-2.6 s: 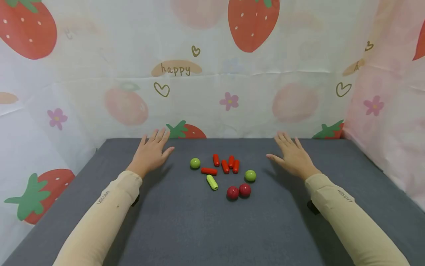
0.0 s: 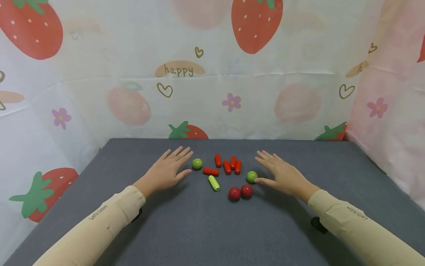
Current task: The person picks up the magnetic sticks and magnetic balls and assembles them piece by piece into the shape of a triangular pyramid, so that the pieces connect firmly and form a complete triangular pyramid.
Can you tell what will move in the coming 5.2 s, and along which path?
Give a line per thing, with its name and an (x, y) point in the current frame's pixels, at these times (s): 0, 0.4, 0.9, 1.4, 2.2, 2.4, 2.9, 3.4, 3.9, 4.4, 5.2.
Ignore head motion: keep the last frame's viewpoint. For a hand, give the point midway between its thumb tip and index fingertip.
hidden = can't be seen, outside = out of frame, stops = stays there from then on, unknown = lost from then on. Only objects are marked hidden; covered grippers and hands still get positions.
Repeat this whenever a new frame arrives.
light green magnetic stick: (214, 183) (214, 183) (214, 183) (214, 183) (214, 183) (214, 183) (214, 183) (215, 185) (215, 186) (216, 184) (219, 172)
green magnetic ball: (252, 177) (252, 177) (252, 177) (252, 177) (252, 177) (252, 177) (252, 177) (253, 176) (251, 177) (249, 177) (241, 171)
left hand: (191, 160) (192, 164) (198, 168) (203, 171) (208, 174) (207, 174) (209, 175) (210, 177) (210, 180) (210, 179) (213, 169)
right hand: (250, 167) (248, 168) (248, 164) (251, 161) (252, 166) (250, 169) (248, 171) (247, 172) (245, 173) (242, 174) (236, 168)

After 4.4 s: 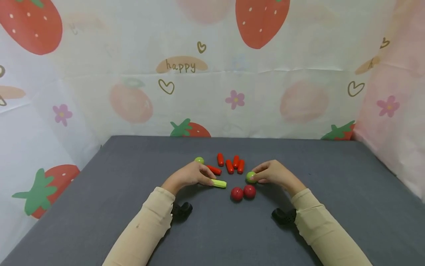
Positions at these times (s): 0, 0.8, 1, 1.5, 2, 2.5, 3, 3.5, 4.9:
light green magnetic stick: (218, 183) (221, 171) (222, 167) (225, 169) (226, 170) (227, 169) stops
green magnetic ball: (252, 177) (244, 171) (241, 171) (239, 171) (239, 173) (241, 171) stops
dark red magnetic ball: (237, 194) (237, 194) (237, 194) (237, 194) (237, 194) (237, 194) (237, 194) (237, 194) (226, 187)
left hand: (212, 178) (215, 168) (216, 164) (218, 165) (219, 166) (220, 166) (224, 178) (230, 185) (224, 181)
right hand: (245, 174) (239, 167) (236, 167) (234, 168) (233, 169) (235, 167) stops

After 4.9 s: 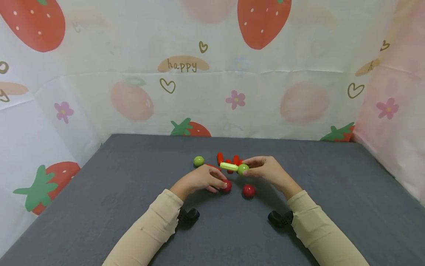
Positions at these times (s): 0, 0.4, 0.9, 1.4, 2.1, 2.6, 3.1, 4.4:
light green magnetic stick: (229, 166) (229, 167) (229, 167) (228, 167) (229, 168) (228, 169) (230, 166) (240, 167)
green magnetic ball: (243, 170) (243, 170) (243, 170) (243, 171) (243, 171) (242, 172) (244, 169) (255, 172)
dark red magnetic ball: (226, 186) (218, 179) (211, 167) (212, 165) (215, 166) (214, 166) (216, 164) (227, 162)
left hand: (224, 180) (216, 174) (210, 163) (210, 160) (213, 161) stops

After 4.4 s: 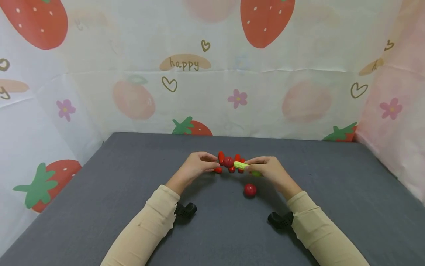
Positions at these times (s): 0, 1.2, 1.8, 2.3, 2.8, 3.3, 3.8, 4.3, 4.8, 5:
red magnetic stick: (216, 170) (216, 171) (212, 182) (215, 177) (218, 174) (218, 173) (218, 172) (219, 168) (218, 168) (216, 166)
left hand: (216, 160) (212, 166) (208, 180) (211, 176) (214, 174) (214, 172) (215, 171) (215, 168) (214, 167) (211, 164)

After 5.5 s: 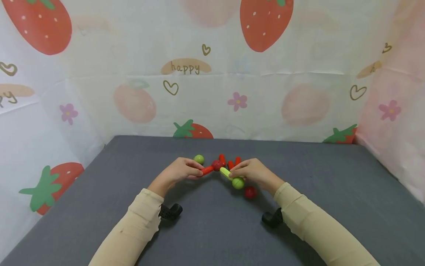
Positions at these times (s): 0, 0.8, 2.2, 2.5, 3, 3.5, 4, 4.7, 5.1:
light green magnetic stick: (226, 174) (226, 182) stops
green magnetic ball: (238, 183) (236, 192) (239, 193) (239, 193) (239, 193) (239, 193) (238, 193) (240, 188) (239, 189)
red magnetic stick: (206, 171) (206, 177) (208, 177) stops
green magnetic ball: (199, 160) (199, 160) (199, 161) (200, 163) (194, 170) (190, 179) (194, 183) (195, 186) (196, 186)
left hand: (202, 169) (201, 174) (198, 152) (201, 157) (195, 165) (191, 174) (193, 179) stops
right hand: (225, 172) (220, 174) (215, 170) (216, 169) (218, 168) (218, 168) (216, 169) (227, 172) (234, 181)

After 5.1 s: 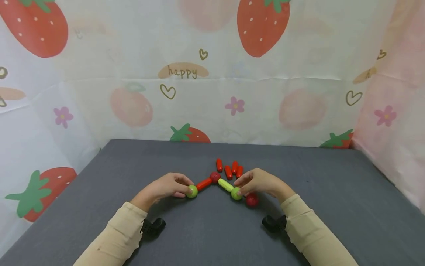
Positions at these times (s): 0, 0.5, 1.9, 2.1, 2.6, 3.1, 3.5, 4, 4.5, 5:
red magnetic stick: (240, 171) (240, 171) (240, 171) (239, 173) (240, 173) (244, 172) (236, 176) (220, 189) (209, 197) (207, 198)
right hand: (231, 186) (229, 187) (235, 167) (236, 167) (236, 168) (240, 170) (233, 175) (219, 186) (210, 194) (208, 194)

